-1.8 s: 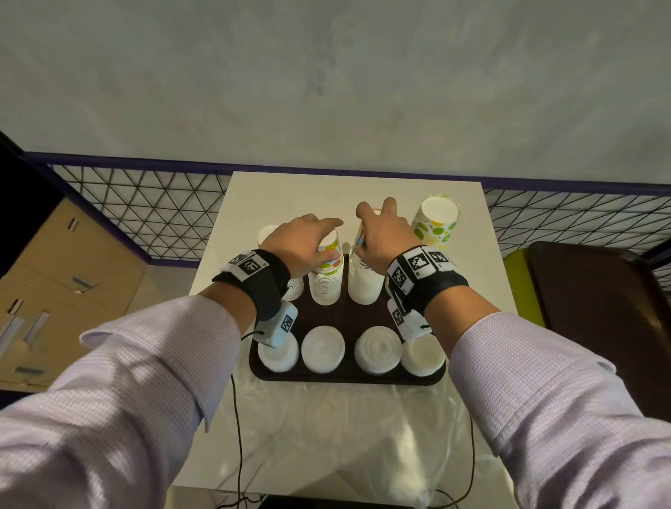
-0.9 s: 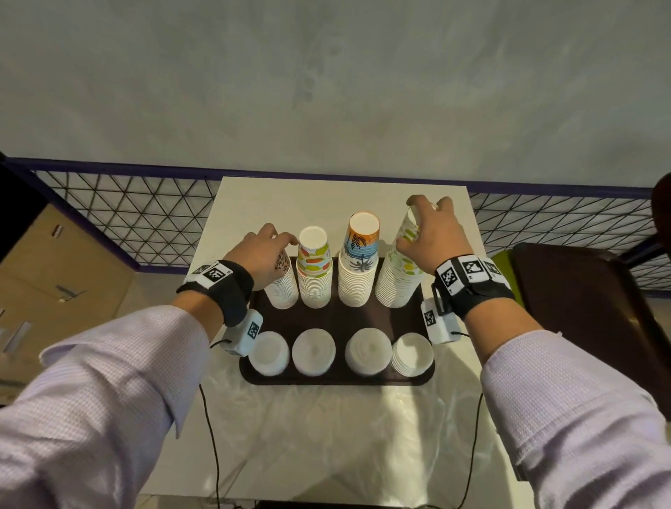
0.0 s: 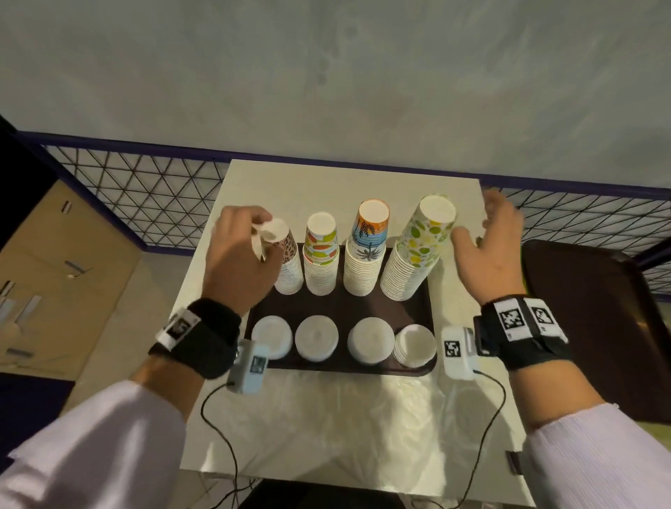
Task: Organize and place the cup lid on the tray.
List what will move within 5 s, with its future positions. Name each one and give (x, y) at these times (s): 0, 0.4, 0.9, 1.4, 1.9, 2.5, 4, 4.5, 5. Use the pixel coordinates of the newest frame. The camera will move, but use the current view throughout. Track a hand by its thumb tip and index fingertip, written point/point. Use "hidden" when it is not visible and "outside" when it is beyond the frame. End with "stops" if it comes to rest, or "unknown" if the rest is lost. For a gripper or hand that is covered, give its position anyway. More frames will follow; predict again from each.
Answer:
wide stack of white lids: (371, 340) (371, 340) (372, 339) (373, 329) (380, 313) (383, 309) (386, 309) (402, 320) (405, 321)
narrow stack of cream-white lids: (414, 345) (417, 345) (416, 344) (414, 347) (401, 347) (386, 346) (373, 344) stops
left hand: (273, 246)/(270, 221) (369, 345)/(368, 320) (377, 336)/(364, 311) (376, 324)/(358, 314) (381, 308)/(357, 302) (386, 304)/(359, 300) (379, 298)/(366, 304) (392, 315)/(382, 325) (381, 288)/(378, 286)
right hand: (456, 228)/(481, 194) (418, 350)/(426, 313) (415, 341)/(428, 319) (412, 349)/(415, 324) (394, 347)/(407, 330) (376, 340)/(398, 342) (392, 303)/(400, 310) (408, 318)/(415, 313) (424, 314)/(427, 302)

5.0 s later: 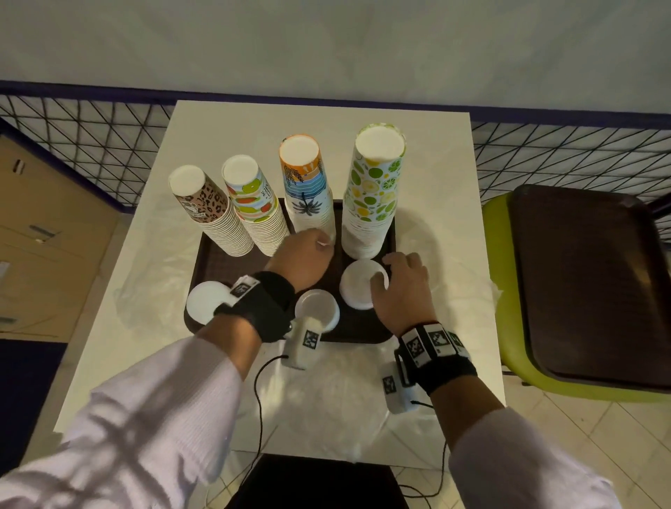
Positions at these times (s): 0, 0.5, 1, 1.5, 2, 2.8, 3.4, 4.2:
medium stack of white lids: (251, 300) (251, 300) (251, 300) (251, 300) (251, 300) (262, 299) (287, 286) (304, 281)
narrow stack of cream-white lids: (317, 311) (317, 311) (321, 310) (330, 311) (267, 274) (204, 280) (232, 273) (263, 277)
left hand: (329, 247)/(329, 245) (317, 306)/(305, 276) (325, 300)/(314, 292) (339, 303)/(321, 308) (273, 262)/(272, 255) (202, 265)/(210, 263) (234, 259)/(236, 256) (265, 263)/(267, 263)
right hand: (378, 276)/(385, 262) (337, 322)/(346, 318) (329, 309)/(332, 326) (337, 313)/(334, 307) (311, 298)/(321, 269) (246, 327)/(265, 276) (277, 312)/(270, 284) (273, 278)/(274, 281)

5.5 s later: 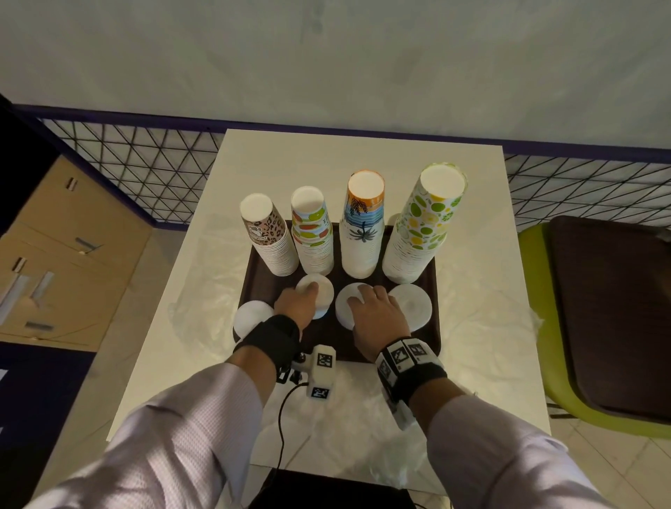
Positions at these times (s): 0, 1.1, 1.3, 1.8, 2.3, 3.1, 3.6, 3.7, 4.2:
left hand: (313, 282)/(300, 294) (310, 288)/(300, 282) (311, 282)/(300, 278) (377, 325)/(377, 295) (369, 328)/(374, 299) (364, 312)/(356, 285) (317, 323)/(320, 291) (315, 320)/(320, 290) (320, 319)/(317, 284)
right hand: (357, 327)/(352, 299) (354, 327)/(350, 299) (366, 318)/(364, 291) (395, 327)/(405, 297) (394, 332)/(403, 306) (392, 319)/(405, 295) (345, 332)/(346, 306) (346, 331)/(343, 307) (343, 322)/(345, 300)

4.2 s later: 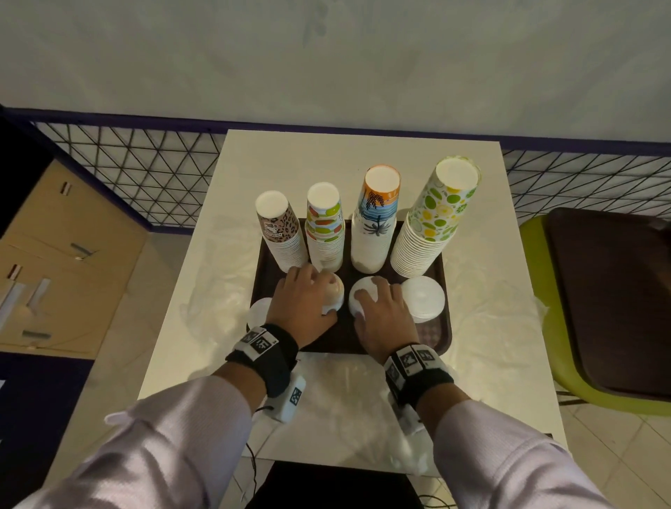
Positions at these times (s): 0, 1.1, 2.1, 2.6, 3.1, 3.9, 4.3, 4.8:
small stack of translucent white lids: (262, 315) (276, 306) (279, 294) stops
left hand: (336, 313)/(331, 279) (277, 325)/(275, 311) (271, 267)/(244, 235) (285, 235)/(276, 188) (279, 233)/(272, 185) (360, 190)/(338, 134) (402, 212)/(390, 156) (402, 211)/(395, 167)
right hand: (358, 315)/(359, 294) (324, 313)/(317, 293) (325, 267)/(332, 238) (306, 222)/(304, 180) (306, 222)/(306, 180) (465, 182)/(482, 134) (418, 217)/(470, 152) (431, 220)/(468, 161)

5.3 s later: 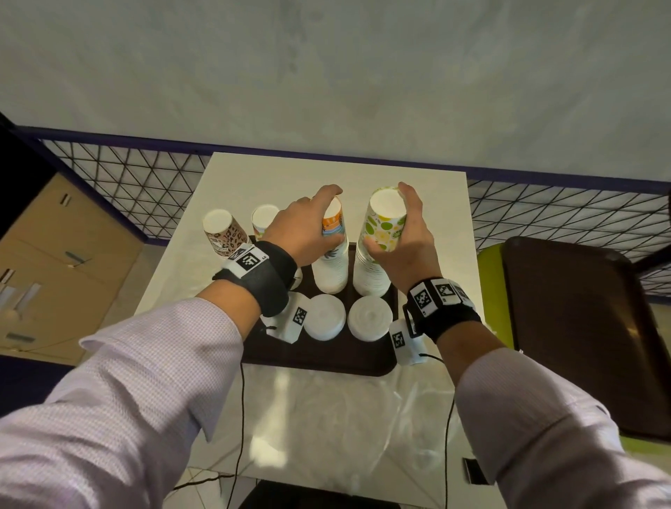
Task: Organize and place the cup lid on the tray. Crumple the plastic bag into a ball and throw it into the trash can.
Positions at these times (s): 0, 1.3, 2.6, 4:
clear plastic bag: (346, 422) (346, 422) (365, 373) (334, 389)
left hand: (342, 236)/(337, 190) (381, 408)/(386, 394) (403, 400)/(394, 362) (281, 413)/(267, 370)
right hand: (366, 239)/(402, 189) (447, 370)/(447, 355) (395, 395)/(394, 411) (403, 402)/(397, 384)

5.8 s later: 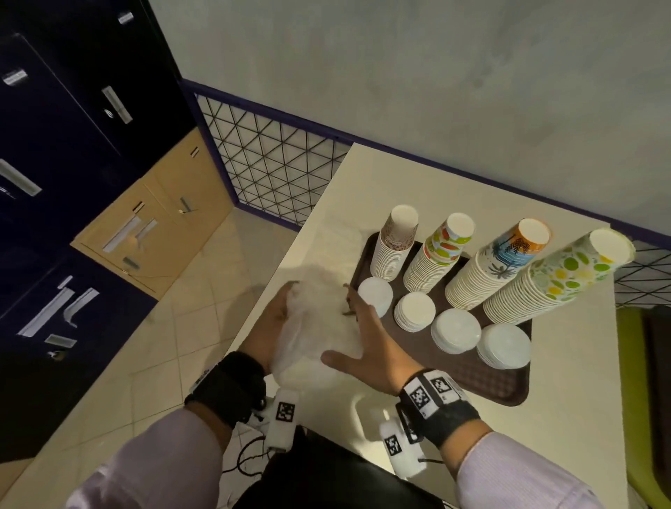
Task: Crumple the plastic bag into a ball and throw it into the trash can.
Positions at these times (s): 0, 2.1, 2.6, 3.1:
clear plastic bag: (315, 325) (398, 289) (512, 334) outside
left hand: (320, 299)/(321, 295) (382, 278)/(395, 268) (507, 331)/(500, 287) outside

